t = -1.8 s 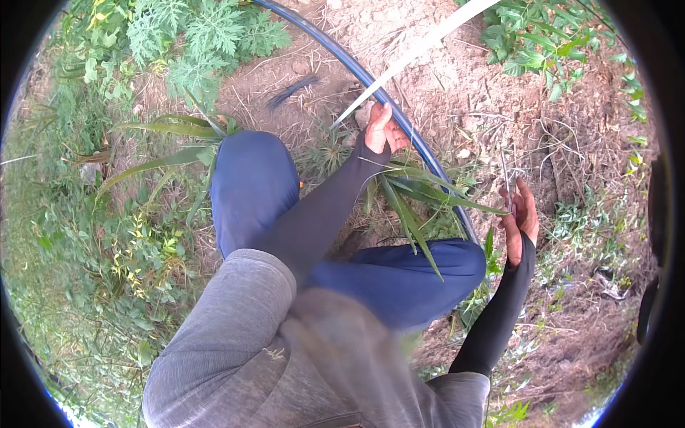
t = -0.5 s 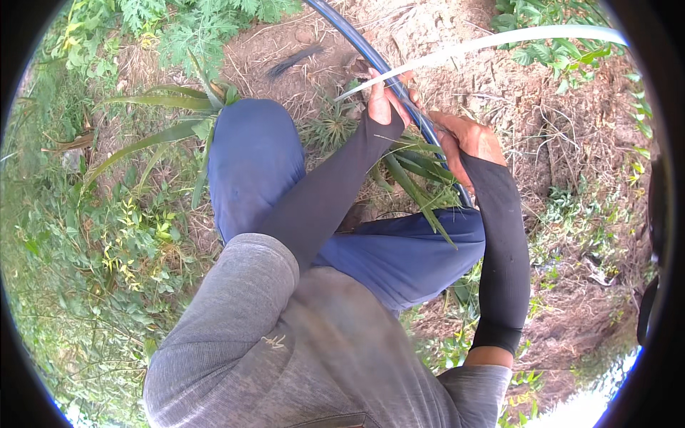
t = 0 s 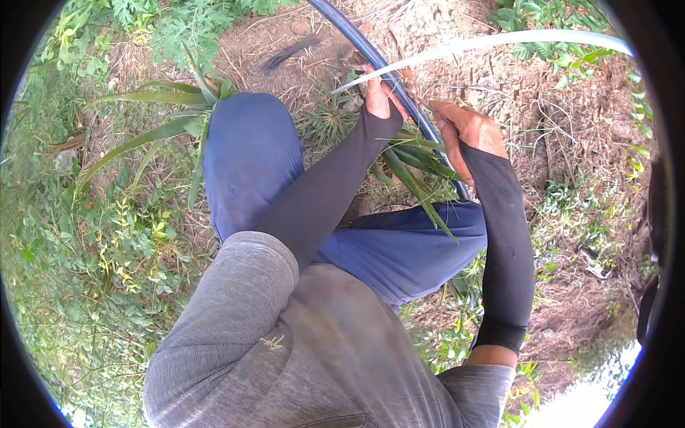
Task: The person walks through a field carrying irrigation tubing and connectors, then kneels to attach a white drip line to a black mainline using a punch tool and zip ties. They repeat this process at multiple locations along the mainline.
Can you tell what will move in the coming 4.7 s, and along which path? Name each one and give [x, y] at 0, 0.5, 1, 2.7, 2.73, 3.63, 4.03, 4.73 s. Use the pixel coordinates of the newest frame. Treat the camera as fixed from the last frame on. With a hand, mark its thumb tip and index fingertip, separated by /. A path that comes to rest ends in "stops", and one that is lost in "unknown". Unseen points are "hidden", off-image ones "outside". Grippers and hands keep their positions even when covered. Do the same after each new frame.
black mainline hose with blue stripe: [396, 86] [395, 89] [391, 89] [395, 89] [394, 90] [395, 93] [398, 97] [402, 101]
small thin punch tool: [424, 105] [415, 104] [411, 101] [404, 90] [402, 90] [408, 99] stops
left hand: [362, 64]/[404, 79] [354, 61]/[393, 62] [372, 61]/[393, 83] [377, 64]/[391, 74] [376, 63]/[390, 73] [382, 67]/[390, 78] stops
right hand: [451, 130]/[435, 105] [442, 133]/[425, 109] [439, 122]/[427, 106] [430, 101]/[421, 93] [429, 101]/[420, 93] [423, 104]/[418, 100] [415, 104]/[411, 103] [422, 111]/[421, 110]

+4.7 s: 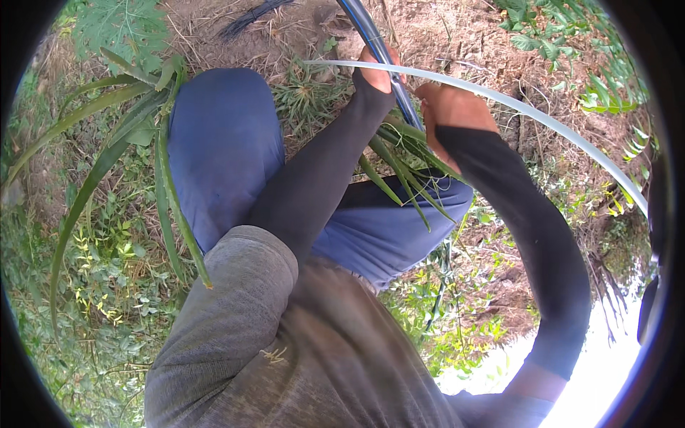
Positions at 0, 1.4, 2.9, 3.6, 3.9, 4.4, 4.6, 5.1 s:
black mainline hose with blue stripe: [395, 81] [397, 81] [383, 75] [400, 38] [397, 27] [397, 18] [409, 28] [411, 37]
small thin punch tool: [413, 93] [427, 104] [410, 94] hidden hidden hidden hidden hidden
thin black tube with green sprinkler head: hidden hidden hidden hidden [374, 213] [415, 219] [434, 221] [488, 228]
left hand: [377, 42]/[387, 56] [383, 44]/[394, 61] [368, 42]/[379, 57] outside/[403, 24] outside/[398, 4] outside/[400, 6] [407, 7]/[407, 20] [405, 21]/[409, 29]
right hand: [429, 111]/[425, 107] [446, 130]/[440, 114] [422, 100]/[412, 102] [410, 239]/[415, 231] [334, 224]/[334, 217] [349, 215]/[349, 209] [345, 225]/[345, 219] [502, 259]/[496, 250]

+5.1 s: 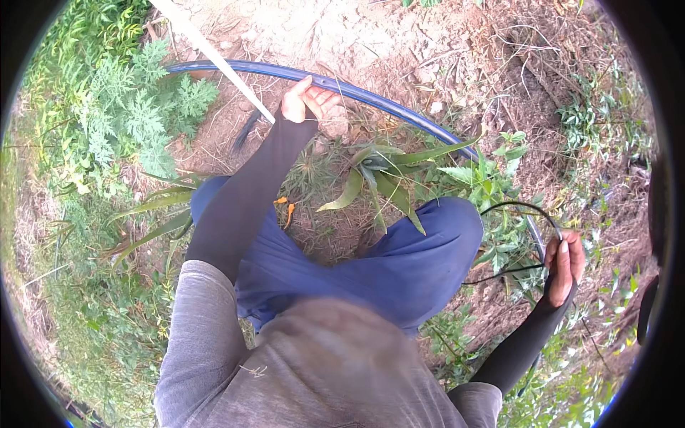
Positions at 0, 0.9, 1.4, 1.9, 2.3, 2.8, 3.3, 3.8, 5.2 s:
black mainline hose with blue stripe: [325, 82] [335, 77] [341, 79] [330, 81] [337, 77] [337, 73] stops
thin black tube with green sprinkler head: [541, 212] outside [402, 67] [401, 71] [415, 89] [420, 97] [430, 103] [435, 105] [460, 133]
yellow-handled pliers: [286, 208] hidden hidden hidden [295, 222] [317, 242] [301, 303] [323, 283] [379, 122]
left hand: [308, 77]/[320, 79] [330, 71]/[340, 68] [332, 72]/[340, 74] [330, 77]/[335, 81] [329, 74]/[333, 80] [324, 66]/[340, 72] [320, 63]/[337, 72] [325, 62]/[339, 67] [321, 58]/[338, 62]
right hand: [565, 241]/[555, 234] outside [262, 196]/[265, 187] [292, 212]/[301, 212] [289, 203]/[297, 206] [330, 258]/[330, 240] [330, 329]/[310, 309] [359, 317]/[362, 311] [413, 130]/[402, 127]

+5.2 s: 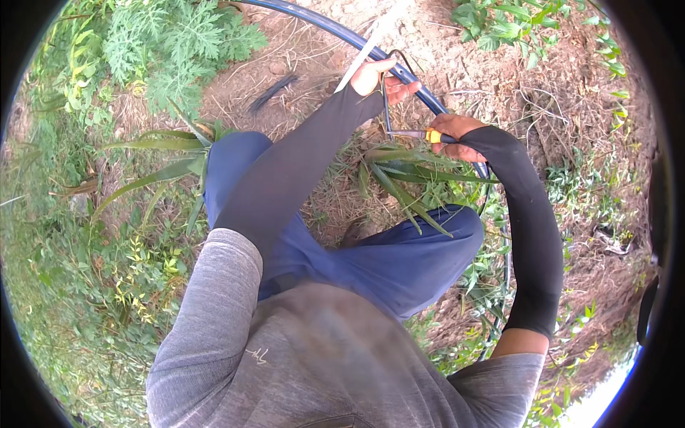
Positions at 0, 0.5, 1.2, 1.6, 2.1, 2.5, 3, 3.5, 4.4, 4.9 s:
black mainline hose with blue stripe: [404, 75] [404, 75] [408, 73] [417, 62] [417, 65] [422, 63] [424, 67] [422, 64] [419, 59] [434, 44]
thin black tube with green sprinkler head: [482, 166] [483, 179] [486, 142] [489, 163] [501, 172] [508, 176] [500, 179] [500, 178] [501, 168] [510, 154]
yellow-handled pliers: [428, 135] [428, 139] [493, 82] [461, 89] [464, 93] [467, 94] [454, 92] [459, 89] [458, 85] [473, 69]
left hand: [395, 58]/[403, 67] [391, 55]/[404, 66] [413, 90]/[403, 63] [416, 71]/[416, 49] [411, 60]/[384, 36] [421, 62]/[386, 30] [426, 63]/[423, 59] [418, 62]/[406, 49] [424, 77]/[420, 51] [432, 64]/[429, 35]
right hand: [448, 151]/[437, 144] [444, 157]/[437, 137] [491, 111]/[486, 73] [467, 114]/[464, 78] [472, 110]/[460, 83] [475, 119]/[463, 89] [460, 118]/[455, 83] [465, 109]/[462, 74] [472, 101]/[458, 72] [488, 84]/[474, 53]

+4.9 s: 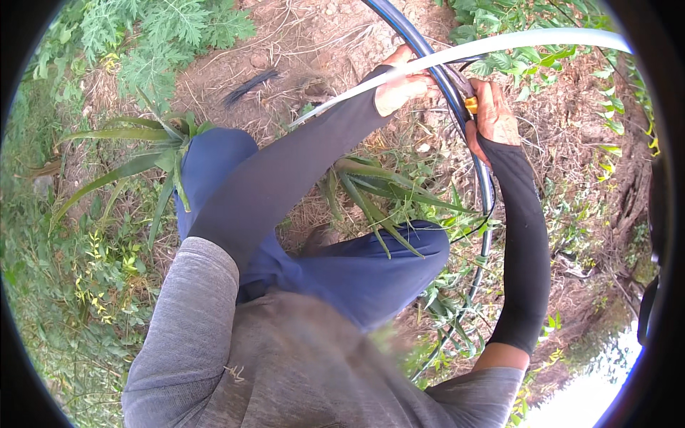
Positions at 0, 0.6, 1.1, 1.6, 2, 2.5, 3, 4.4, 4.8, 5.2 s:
black mainline hose with blue stripe: [435, 67] [448, 73] [446, 78] [432, 73] [422, 69] [420, 72] [424, 71] [418, 96] stops
thin black tube with green sprinkler head: [488, 187] [474, 169] [473, 167] [489, 195] [483, 223] [476, 231] [488, 203] [467, 182] [464, 184] [458, 189]
yellow-handled pliers: [468, 98] [485, 104] [492, 115] [482, 130] [480, 143] [476, 137] [465, 108] [444, 115] [438, 110] [436, 114]
left hand: [428, 88]/[431, 57] [433, 87]/[437, 58] [431, 89]/[436, 60] [434, 87]/[435, 63] [433, 81]/[431, 65] [427, 89]/[430, 71] [431, 100]/[432, 71] [430, 96]/[417, 84] [424, 92]/[412, 86] [416, 87]/[410, 75]
right hand: [479, 116]/[473, 83] [485, 134]/[470, 96] [494, 152]/[476, 111] [477, 164]/[468, 126] [469, 171]/[466, 134] [475, 160]/[472, 129] [478, 127]/[469, 93] [449, 119]/[447, 99] [444, 118]/[442, 100] [440, 112]/[440, 94]

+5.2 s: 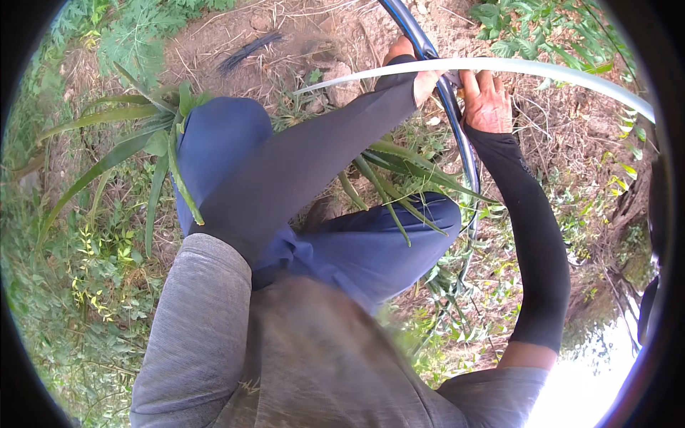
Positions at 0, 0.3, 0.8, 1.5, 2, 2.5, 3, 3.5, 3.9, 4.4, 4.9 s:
black mainline hose with blue stripe: [435, 68] [425, 63] [372, 24] stops
thin black tube with green sprinkler head: [472, 166] [471, 160] [453, 133] [453, 133] [453, 133] [463, 158] [445, 150] [470, 101] [558, 29] hidden hidden
yellow-handled pliers: [458, 88] [471, 87] [483, 233] hidden hidden hidden hidden hidden hidden hidden hidden
left hand: [439, 57]/[431, 43] [432, 69]/[424, 51] [387, 52]/[381, 49] [374, 67]/[370, 65] [384, 100]/[380, 91] [419, 168]/[440, 142] [541, 205]/[566, 202] unknown
right hand: [462, 86]/[464, 68] [485, 95]/[487, 76] [471, 229]/[482, 224] [320, 246]/[319, 242] [370, 209]/[373, 206] [462, 259]/[463, 246] [546, 207]/[543, 196] unknown

